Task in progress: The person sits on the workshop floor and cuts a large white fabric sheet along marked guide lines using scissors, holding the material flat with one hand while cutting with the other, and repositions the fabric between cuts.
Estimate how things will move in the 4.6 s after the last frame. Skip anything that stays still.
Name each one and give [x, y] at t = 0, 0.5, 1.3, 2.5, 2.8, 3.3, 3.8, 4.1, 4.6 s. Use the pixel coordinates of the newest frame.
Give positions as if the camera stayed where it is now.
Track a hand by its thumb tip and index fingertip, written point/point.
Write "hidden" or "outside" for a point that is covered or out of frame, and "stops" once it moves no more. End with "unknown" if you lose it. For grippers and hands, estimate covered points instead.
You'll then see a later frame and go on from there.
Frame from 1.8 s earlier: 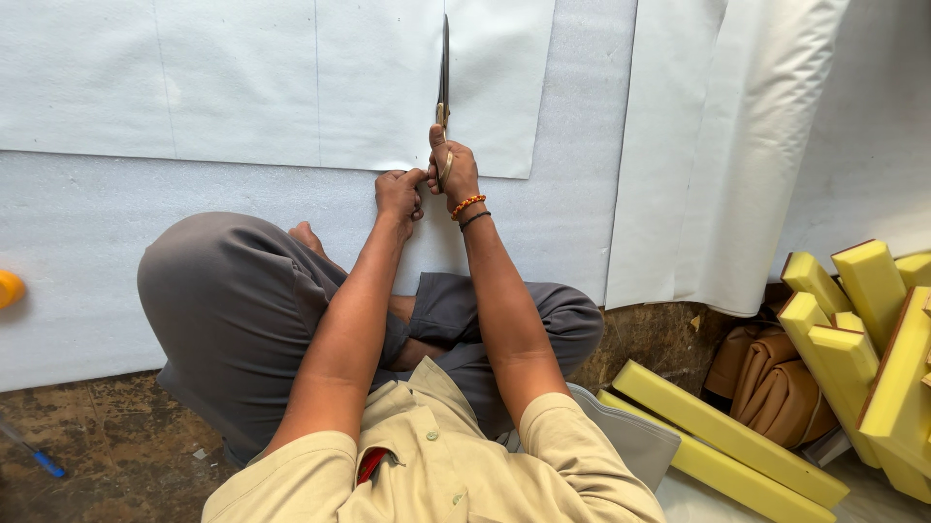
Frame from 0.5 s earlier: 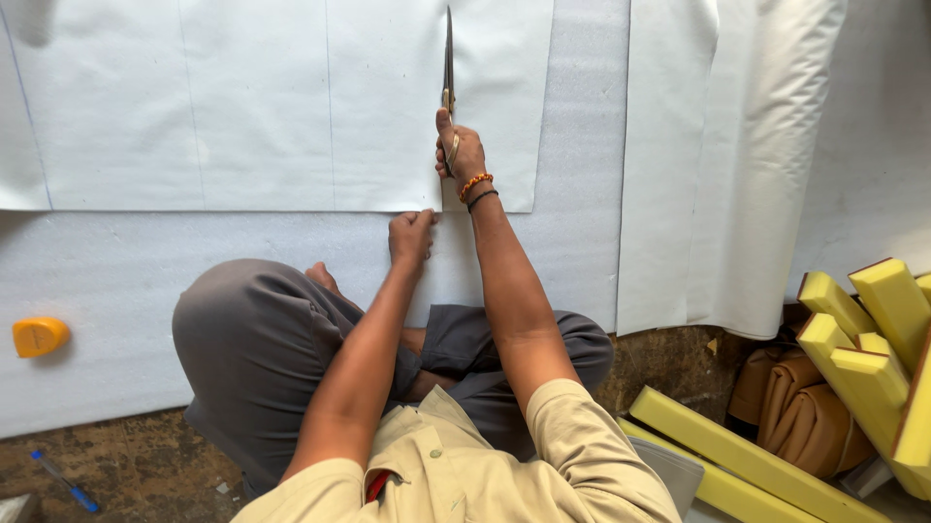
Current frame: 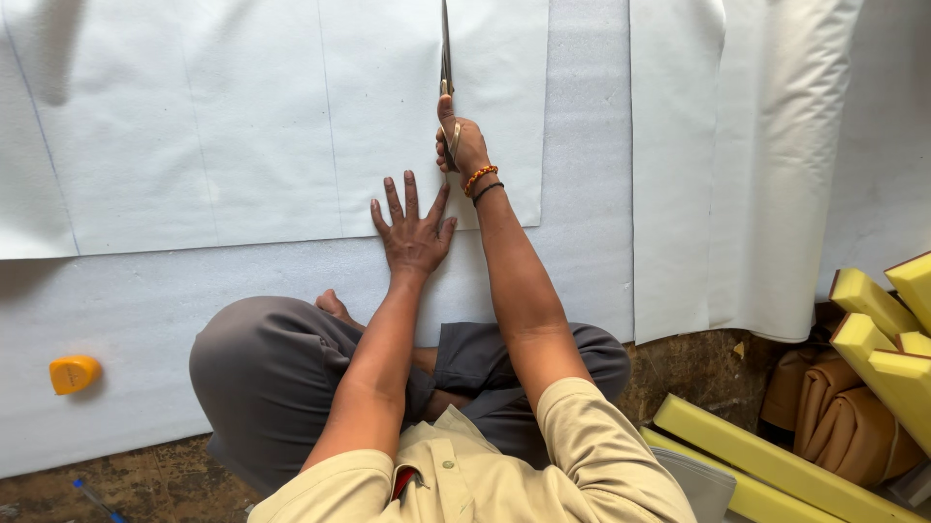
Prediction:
large brass-handled scissors: [445, 84] [445, 56] [445, 22] outside outside outside outside outside outside
left hand: [452, 218]/[445, 182] [453, 218]/[448, 184] [455, 220]/[449, 186] [454, 177]/[448, 137] stops
right hand: [442, 96]/[442, 139] [442, 66]/[442, 111] [435, 26]/[444, 75] outside/[444, 47] outside/[445, 17] outside outside outside outside

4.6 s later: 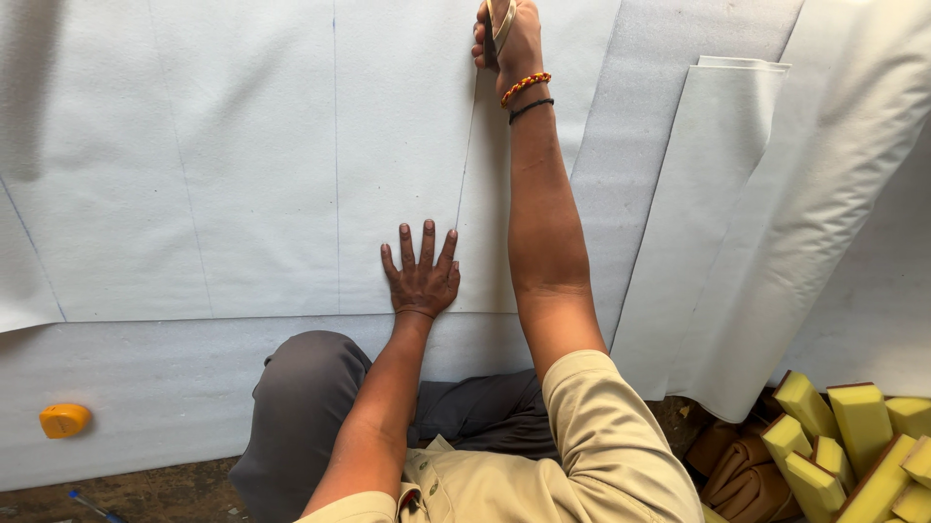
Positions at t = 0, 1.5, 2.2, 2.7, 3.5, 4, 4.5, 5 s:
large brass-handled scissors: [496, 17] outside outside outside [452, 395] [424, 397] [405, 386] [407, 356]
white fabric sheet with marked guide lines: [284, 160] [284, 160] [237, 173] [254, 169] [244, 204] [254, 208] [266, 209] [268, 207]
left hand: [454, 261]/[454, 230] [452, 260]/[452, 228] [445, 252]/[434, 233] [463, 242]/[461, 234] [384, 322]/[369, 300] [367, 321]/[378, 326] [379, 312]/[388, 324] [401, 307]/[393, 319]
right hand: outside/[485, 21] outside outside outside [444, 422]/[433, 421] [417, 415]/[412, 424] [401, 404]/[400, 411] [399, 378]/[397, 382]

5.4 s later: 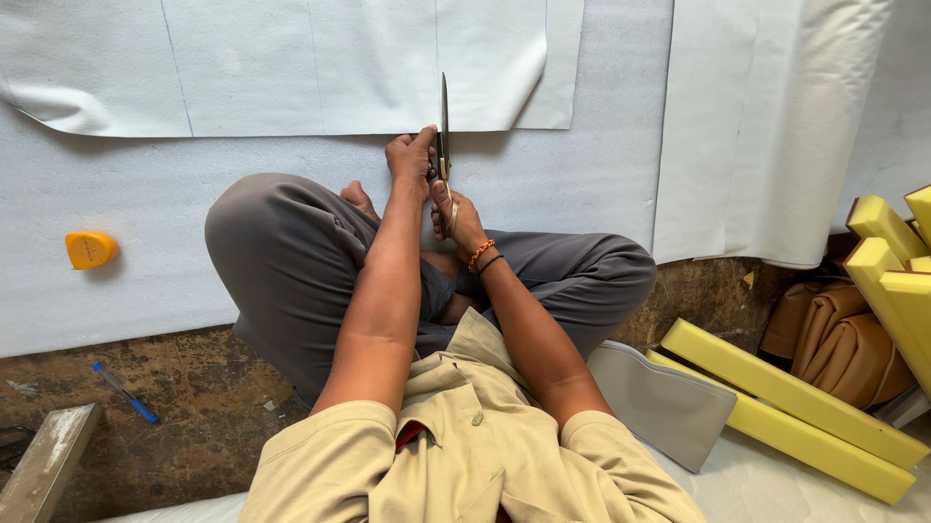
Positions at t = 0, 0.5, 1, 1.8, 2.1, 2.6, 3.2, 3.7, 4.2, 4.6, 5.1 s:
large brass-handled scissors: [444, 164] [445, 165] [444, 170] [444, 178] [447, 137] [448, 119] [449, 120] [449, 117] [449, 91] [449, 88] [449, 56]
white fabric sheet with marked guide lines: [291, 65] [289, 68] [293, 69] [291, 60] [286, 54] [284, 53] [287, 52] [288, 51] [284, 45] [286, 40] [284, 36]
right hand: [438, 183]/[435, 209] [439, 182]/[439, 211] [434, 186]/[440, 217] [442, 194]/[440, 224] [442, 153]/[439, 182] [442, 136]/[442, 168] [440, 135]/[440, 170] [441, 134]/[443, 168] [441, 103]/[444, 142] [441, 99]/[442, 139] [441, 68]/[447, 111]

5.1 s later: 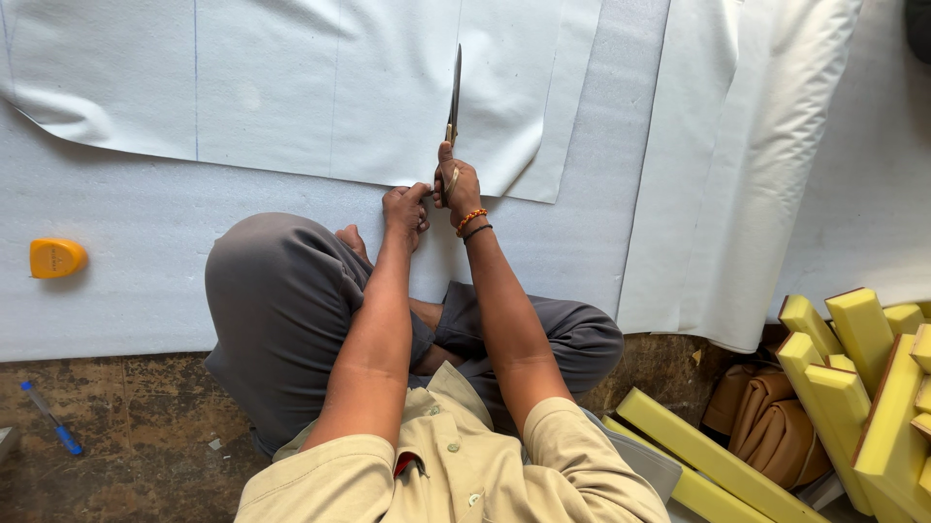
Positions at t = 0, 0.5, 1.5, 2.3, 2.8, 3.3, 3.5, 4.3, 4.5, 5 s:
large brass-handled scissors: [451, 131] [453, 107] [457, 67] [461, 35] [469, 10] outside outside outside outside outside
white fabric sheet with marked guide lines: [298, 87] [297, 80] [292, 62] stops
left hand: [427, 184]/[423, 194] [428, 185]/[422, 195] [426, 185]/[421, 194] [420, 165]/[418, 185] [449, 170]/[433, 132] stops
right hand: [443, 141]/[442, 177] [448, 113]/[443, 153] [445, 66]/[446, 113] [454, 32]/[450, 82] [466, 16]/[459, 66] outside/[463, 44] outside/[463, 41] outside/[471, 7] outside outside

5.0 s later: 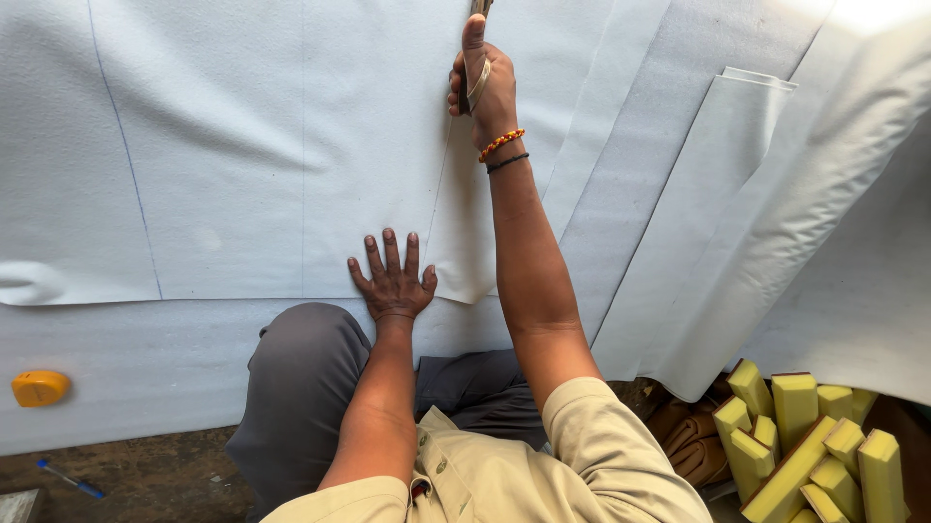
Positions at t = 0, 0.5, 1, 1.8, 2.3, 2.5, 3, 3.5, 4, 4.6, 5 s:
large brass-handled scissors: [479, 20] [480, 21] [482, 3] outside outside outside [518, 48] [539, 128] [558, 203] [534, 293] [557, 277]
white fabric sheet with marked guide lines: [255, 148] [255, 148] [255, 148] [255, 148] [255, 148] [255, 148] [255, 148] [255, 148] [255, 148] [116, 94] [211, 128]
left hand: [428, 262]/[413, 235] [429, 263]/[414, 235] [429, 262]/[414, 234] [429, 261]/[414, 232] [430, 261]/[416, 231] [430, 261]/[416, 231] [431, 261]/[416, 230] [429, 258]/[414, 227] [423, 249]/[413, 220] [381, 197]/[369, 200] [464, 231]/[452, 219]
right hand: [477, 25]/[463, 69] outside/[472, 36] outside/[473, 15] outside outside outside outside unknown

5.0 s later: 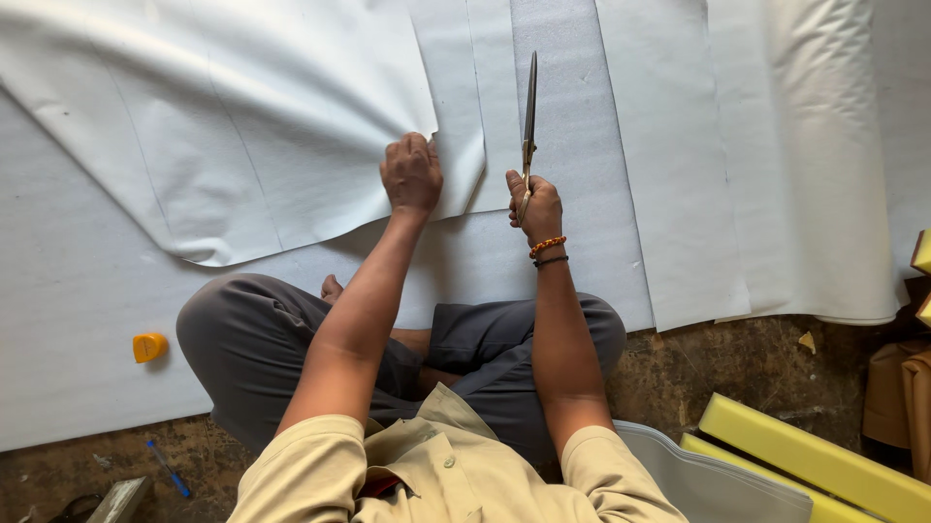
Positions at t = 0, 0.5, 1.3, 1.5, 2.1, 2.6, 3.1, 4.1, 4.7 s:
large brass-handled scissors: [528, 148] [511, 159] [422, 298] [422, 311] [413, 308] [398, 289] [387, 271] [390, 266] [396, 270]
white fabric sheet with marked guide lines: [240, 116] [264, 154] [292, 169] [302, 189] [305, 203] [303, 195] [293, 187] [299, 193] [303, 196]
left hand: [432, 145]/[422, 143] [343, 205]/[329, 200] [348, 220]/[340, 168] [356, 254]/[348, 216] [378, 230]/[375, 230] [379, 234]/[377, 230] [383, 231]/[379, 230] stops
right hand: [507, 168]/[512, 197] [494, 178]/[502, 206] [419, 314]/[428, 340] [419, 324]/[431, 351] [409, 322]/[424, 348] [394, 301]/[408, 329] [382, 284]/[398, 310] [385, 281]/[400, 307] [389, 283]/[404, 310]

